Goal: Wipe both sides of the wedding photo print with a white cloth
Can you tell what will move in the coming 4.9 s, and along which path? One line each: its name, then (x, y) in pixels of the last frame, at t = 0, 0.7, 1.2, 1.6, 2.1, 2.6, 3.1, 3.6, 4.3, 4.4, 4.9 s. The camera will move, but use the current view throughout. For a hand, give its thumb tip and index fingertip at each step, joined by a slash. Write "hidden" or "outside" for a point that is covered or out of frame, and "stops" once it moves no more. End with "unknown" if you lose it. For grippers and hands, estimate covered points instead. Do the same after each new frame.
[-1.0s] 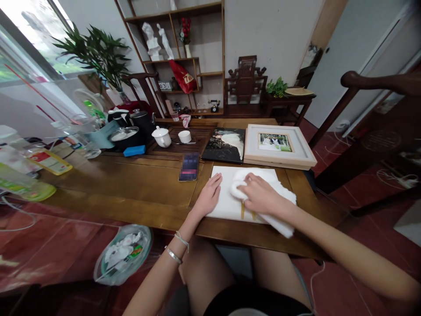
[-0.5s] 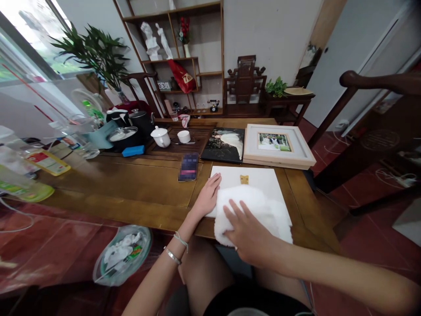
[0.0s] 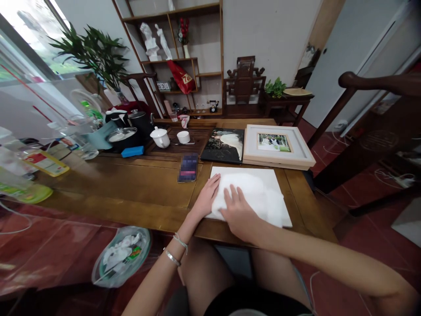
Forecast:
white cloth: (251, 197) (254, 191) (249, 182) (246, 174) (275, 184) (266, 180) (267, 182) (268, 205) (245, 207) (261, 204) (273, 201)
left hand: (220, 189)/(225, 179) (220, 187)/(225, 178) (220, 187)/(225, 178) (219, 187)/(225, 178) (220, 187)/(225, 178) (220, 187)/(225, 178) (220, 187)/(224, 178) (220, 187)/(225, 178) (210, 180)/(211, 172) (214, 186)/(210, 176) (218, 185)/(217, 182)
right hand: (227, 217)/(222, 209) (235, 208)/(229, 200) (233, 181)/(229, 180) (236, 175)/(231, 174) (259, 179)/(256, 179) (250, 179)/(245, 177) (252, 185)/(245, 180) (268, 227)/(258, 220) (254, 234)/(235, 232) (271, 227)/(252, 224) (275, 224)/(260, 223)

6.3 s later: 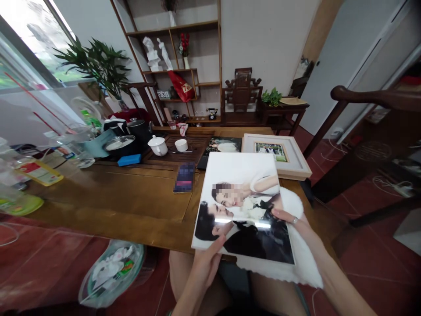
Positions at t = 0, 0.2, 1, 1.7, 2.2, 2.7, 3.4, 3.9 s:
white cloth: (294, 246) (306, 230) (281, 228) stops
white wedding photo print: (242, 204) (236, 204) (219, 162) (225, 145) (215, 139) (215, 134) (212, 149) (214, 149)
black wedding photo print: (222, 147) (222, 147) (222, 147) (222, 147) (213, 154) (187, 146) (181, 214) (182, 224)
left hand: (222, 235)/(217, 213) (214, 232)/(208, 210) (200, 179)/(204, 171) (212, 166)/(211, 165) (212, 159)/(207, 159) (192, 176)/(186, 175) (175, 250)/(163, 234) (173, 261)/(165, 244)
right hand: (270, 207)/(271, 196) (285, 209)/(284, 201) (266, 179)/(258, 182) (242, 150)/(240, 142) (234, 142)/(233, 137) (233, 138)/(231, 131) (226, 150)/(226, 145) (230, 147)/(228, 146)

